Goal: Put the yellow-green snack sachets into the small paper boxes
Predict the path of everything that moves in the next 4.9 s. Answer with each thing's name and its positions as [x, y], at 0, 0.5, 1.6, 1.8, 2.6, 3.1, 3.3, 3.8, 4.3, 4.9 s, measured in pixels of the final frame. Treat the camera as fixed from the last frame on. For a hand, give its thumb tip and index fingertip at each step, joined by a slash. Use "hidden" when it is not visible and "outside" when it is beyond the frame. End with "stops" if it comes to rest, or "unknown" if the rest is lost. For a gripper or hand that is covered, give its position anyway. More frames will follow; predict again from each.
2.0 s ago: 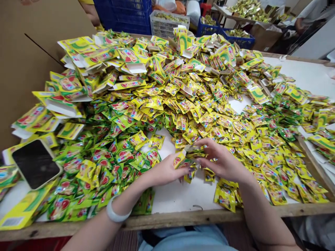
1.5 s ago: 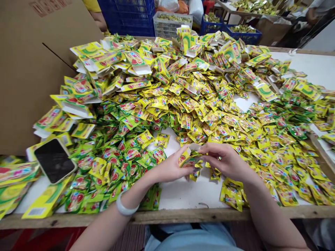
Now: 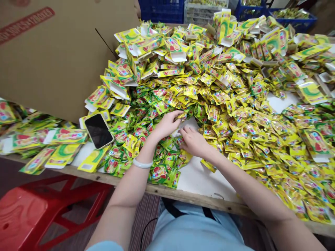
small yellow-green paper box: hidden hidden hidden [236, 103] [224, 148] [214, 152] [218, 149] [220, 149] hidden hidden
bunch of yellow-green snack sachets: [182, 116] [204, 123] [248, 124] [242, 128] [261, 141] [226, 150] [228, 146] hidden hidden hidden
left hand: [181, 119]/[185, 112] [198, 122]/[204, 117] [218, 73]/[222, 72] [230, 90]/[223, 91] [240, 166]/[228, 161] [227, 166]/[225, 159] [230, 166]/[222, 163] [231, 169]/[232, 146] [181, 127]/[183, 123] [168, 164]/[172, 153]
right hand: [180, 145]/[178, 136] [210, 124]/[214, 123] [245, 129]/[237, 124] [239, 134]/[230, 126] [252, 144]/[256, 138] [229, 154]/[227, 155] [231, 151]/[227, 148] [233, 154]/[226, 162] [192, 171]/[191, 155] [212, 148]/[209, 152]

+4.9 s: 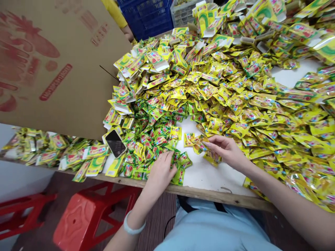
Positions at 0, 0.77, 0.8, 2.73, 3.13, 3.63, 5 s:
small yellow-green paper box: hidden hidden hidden [190, 120] [200, 134] [215, 147] [208, 145]
bunch of yellow-green snack sachets: [202, 143] [206, 135] [206, 135] [244, 118] [245, 119] [230, 127] hidden
left hand: [173, 164]/[176, 153] [198, 133]/[195, 124] [199, 133]/[195, 123] [207, 130]/[199, 121] [206, 128]/[200, 121] [232, 154]/[225, 148] [220, 162]/[216, 127]
right hand: [205, 144]/[206, 148] [211, 138]/[209, 141] [211, 138]/[210, 142] [239, 126]/[235, 123] [247, 117]/[243, 117] [230, 131]/[229, 127] [215, 151]/[213, 159]

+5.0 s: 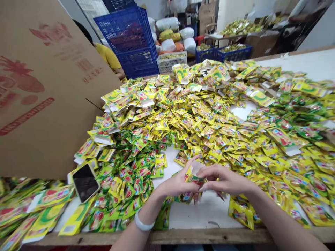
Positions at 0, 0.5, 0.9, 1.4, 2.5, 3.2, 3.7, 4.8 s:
small yellow-green paper box: hidden hidden hidden hidden hidden [189, 122] [193, 138] [193, 138]
bunch of yellow-green snack sachets: hidden hidden hidden hidden hidden hidden [182, 164] [199, 148]
left hand: [204, 192]/[198, 156] [194, 130]/[188, 119] [176, 144]/[175, 128] [137, 162]/[131, 154] [142, 145]/[142, 142] [158, 153]/[159, 156] [169, 156]/[165, 155] [178, 150]/[178, 147]

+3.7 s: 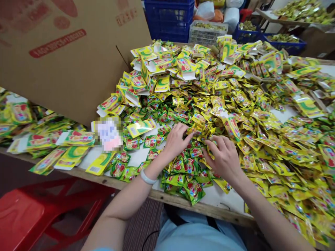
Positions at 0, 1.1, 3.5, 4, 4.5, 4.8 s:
bunch of yellow-green snack sachets: [208, 145] [256, 133] hidden hidden hidden hidden
bunch of yellow-green snack sachets: hidden hidden hidden hidden [187, 149] [185, 160]
left hand: [194, 133]/[189, 132] [222, 129]/[215, 126] [169, 159]/[173, 152] [167, 168]/[171, 160] [164, 156]/[165, 151] [181, 165]/[177, 156]
right hand: [206, 150]/[205, 142] [265, 132]/[250, 131] unknown

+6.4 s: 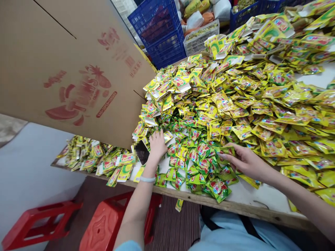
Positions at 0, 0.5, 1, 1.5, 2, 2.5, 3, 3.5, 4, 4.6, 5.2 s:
small yellow-green paper box: [163, 138] [197, 163] [210, 178] [227, 192] hidden hidden hidden hidden hidden hidden hidden
small yellow-green paper box: hidden hidden hidden hidden hidden hidden hidden hidden [190, 132] [214, 153] [216, 166]
bunch of yellow-green snack sachets: [225, 155] [216, 150] [219, 174] hidden hidden hidden hidden hidden hidden hidden hidden
bunch of yellow-green snack sachets: hidden hidden hidden hidden hidden [197, 144] [203, 143] [221, 134] [238, 142] [230, 143] [225, 163]
left hand: [167, 140]/[165, 132] [211, 167]/[208, 165] [225, 189]/[224, 172] [243, 212]/[241, 177] [183, 158]/[183, 146] [188, 145]/[188, 142] [203, 144]/[201, 142] [183, 117]/[181, 112] [176, 127]/[178, 125] [215, 145]/[217, 138] [235, 179]/[228, 167]
right hand: [220, 156]/[221, 159] [217, 155]/[214, 150] [225, 177]/[218, 183] [240, 203]/[233, 209] unknown

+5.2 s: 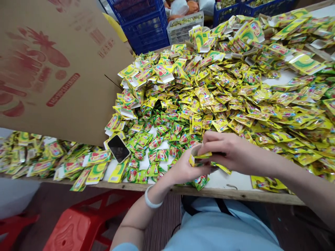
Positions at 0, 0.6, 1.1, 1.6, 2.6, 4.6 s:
small yellow-green paper box: [197, 159] [212, 172] [234, 173] hidden hidden hidden
bunch of yellow-green snack sachets: hidden hidden hidden hidden [205, 149] [206, 117]
left hand: [214, 169]/[208, 159] [224, 192]/[220, 179] [234, 191]/[237, 149] [184, 147]/[182, 136] [189, 136]/[186, 126] [195, 132]/[198, 130]
right hand: [202, 154]/[197, 159] [219, 172]/[219, 182] [235, 178]/[230, 186] unknown

